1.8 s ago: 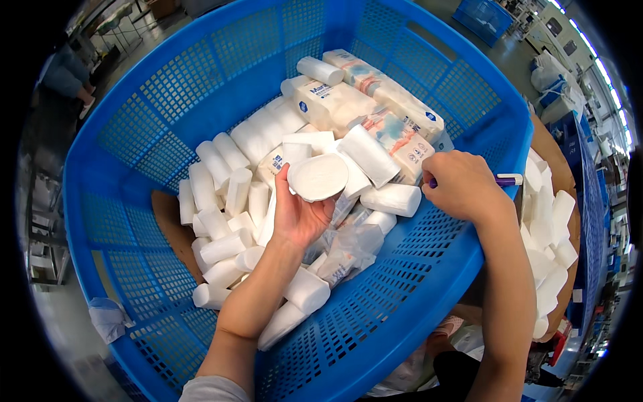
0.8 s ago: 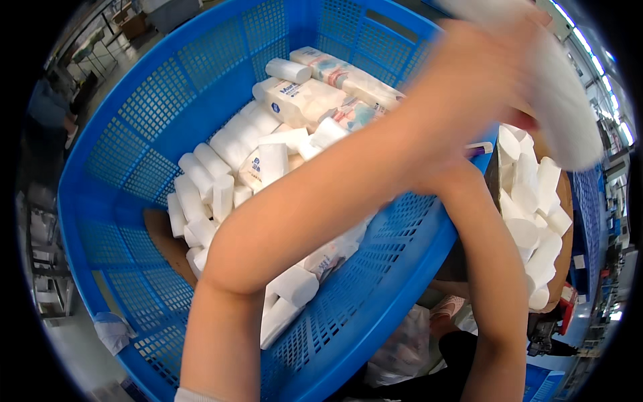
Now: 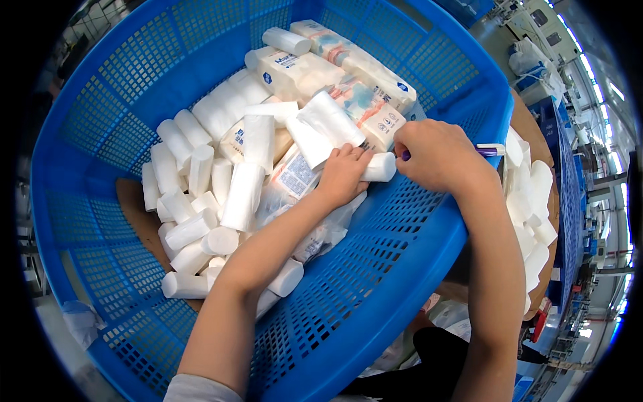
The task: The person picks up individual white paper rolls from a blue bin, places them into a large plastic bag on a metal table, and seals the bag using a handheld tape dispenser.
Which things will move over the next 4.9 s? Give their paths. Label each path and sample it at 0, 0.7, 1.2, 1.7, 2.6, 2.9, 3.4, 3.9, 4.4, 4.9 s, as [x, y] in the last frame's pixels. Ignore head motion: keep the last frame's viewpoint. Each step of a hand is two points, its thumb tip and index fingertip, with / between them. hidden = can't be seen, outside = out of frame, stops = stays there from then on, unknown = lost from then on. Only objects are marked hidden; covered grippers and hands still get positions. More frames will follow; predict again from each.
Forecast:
white paper roll: [372, 167] [324, 145] [312, 146] [271, 117] [230, 109] [266, 123] [242, 96] [543, 198] stops
purple and white utility knife: [482, 151] [486, 151] [484, 151] [484, 151] [484, 153] [483, 152] [463, 145] [473, 148] [485, 150] [488, 150]
left hand: [361, 184]/[370, 153] [325, 152]/[324, 135] [284, 131]/[312, 130] [242, 125]/[270, 116] [246, 125]/[216, 106] [261, 136]/[231, 109] [247, 111]/[228, 83] [534, 106]/[523, 96] [316, 140]/[288, 121] [354, 189]/[345, 172]
right hand: [408, 158]/[410, 156] [410, 158]/[414, 157] [410, 159]/[413, 158] [410, 160]/[414, 158] [409, 160]/[412, 159] [408, 160]/[412, 159] [392, 156]/[389, 149] [392, 137]/[390, 122] [407, 152]/[411, 150] [408, 154]/[412, 152]

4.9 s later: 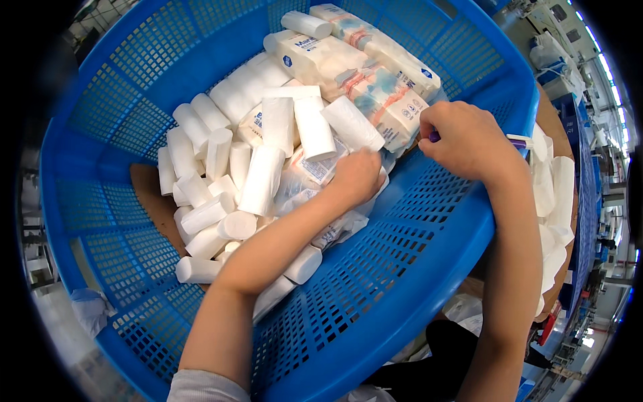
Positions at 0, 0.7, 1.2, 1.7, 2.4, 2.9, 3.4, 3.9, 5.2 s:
white paper roll: [378, 182] [344, 150] [330, 109] [302, 88] [285, 88] [244, 111] [267, 68] hidden [562, 196]
white paper roll: [302, 263] [302, 263] [302, 263] [302, 263] [302, 263] [302, 263] [302, 263] [302, 263] [319, 233]
purple and white utility knife: [514, 142] [507, 144] [500, 144] [494, 143] [495, 143] [500, 143] [488, 137] hidden [514, 140]
left hand: [374, 175]/[365, 157] [345, 170]/[347, 125] [286, 110]/[318, 108] [282, 105]/[319, 99] [263, 105]/[302, 96] [225, 128]/[246, 121] [228, 97]/[253, 89] [562, 136]/[550, 131] [305, 267]/[349, 221]
right hand: [433, 140]/[437, 139] [431, 144]/[435, 143] [426, 146]/[428, 141] [421, 145]/[425, 140] [421, 146]/[425, 140] [430, 145]/[429, 141] [412, 141]/[412, 135] [405, 131]/[400, 117] [433, 140]/[436, 137]

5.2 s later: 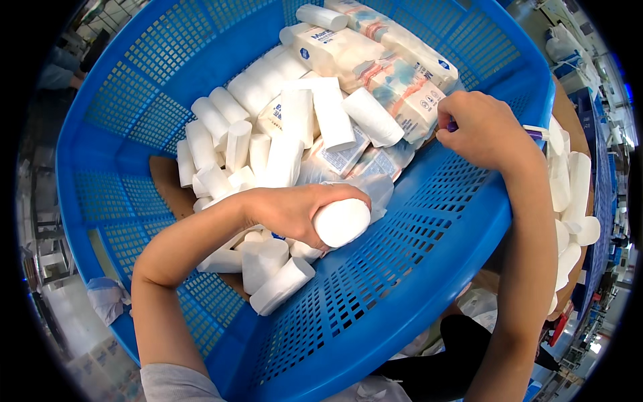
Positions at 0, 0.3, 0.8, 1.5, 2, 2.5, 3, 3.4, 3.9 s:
white paper roll: [340, 221] [335, 177] [316, 140] [306, 124] [372, 115] [396, 25] hidden hidden hidden
purple and white utility knife: [532, 133] [529, 134] [531, 136] [528, 135] [513, 126] [478, 111] [504, 117] [534, 125] [538, 127]
left hand: [324, 256]/[369, 211] [327, 135]/[345, 140] [293, 122]/[320, 118] [270, 112]/[297, 101] [329, 91]/[366, 88] outside [609, 110]/[594, 109] [277, 235]/[268, 223] [277, 284]/[304, 259]
right hand: [452, 131]/[454, 128] [451, 133]/[455, 131] [451, 137]/[456, 133] [443, 127]/[450, 126] [412, 115]/[425, 124] [410, 116]/[402, 108] [397, 103]/[394, 88] [447, 116]/[449, 113] [445, 120]/[451, 119]

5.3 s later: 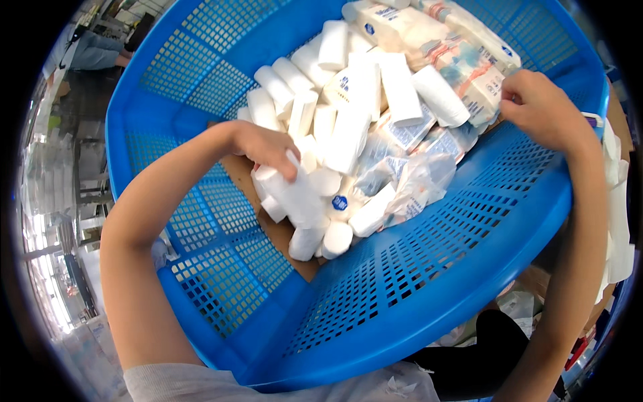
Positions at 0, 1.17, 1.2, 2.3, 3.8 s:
white paper roll: [294, 194] [392, 81] [393, 82] [375, 68] hidden
left hand: [293, 179]/[296, 169] [386, 83]/[409, 92] [383, 82]/[411, 92] [347, 74]/[393, 71] [369, 111]/[357, 94]
right hand: [510, 103]/[515, 102] [509, 116]/[510, 119] stops

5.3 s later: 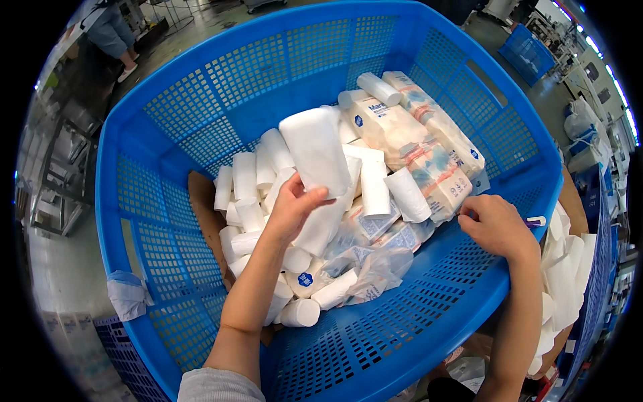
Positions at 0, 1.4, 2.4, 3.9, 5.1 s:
white paper roll: [315, 153] [575, 288] hidden hidden hidden
white paper roll: [244, 176] hidden [250, 168] [307, 191] [340, 186]
purple and white utility knife: [532, 222] [506, 202] [535, 224] stops
left hand: [320, 186]/[324, 169] [561, 192]/[554, 191] [248, 175]/[254, 184] [288, 179]/[304, 175] [341, 201]/[322, 175]
right hand: [467, 219]/[468, 221] [456, 207]/[449, 194] [468, 218]/[473, 220] stops

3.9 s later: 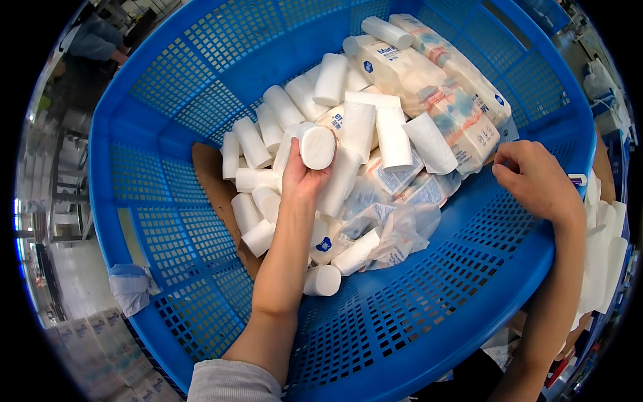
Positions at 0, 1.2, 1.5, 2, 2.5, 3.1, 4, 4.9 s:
white paper roll: [312, 145] [333, 136] [347, 144] [359, 141] [371, 136] [302, 113] [313, 117] [406, 95]
purple and white utility knife: [575, 181] [571, 180] [571, 180] [570, 180] [565, 180] [570, 180] [574, 181] [555, 175]
left hand: [295, 136]/[313, 128] [355, 152]/[330, 125] [359, 154]/[334, 120] [366, 163]/[342, 131] [374, 159]/[354, 124] [317, 128]/[298, 106] [321, 128]/[298, 103] [375, 78]/[411, 73]
right hand: [503, 169]/[505, 173] [501, 172]/[502, 172] [502, 172]/[501, 174] [502, 170]/[501, 175] [498, 170]/[500, 174] [500, 170]/[501, 172] [502, 168]/[504, 172] [487, 171]/[482, 158]

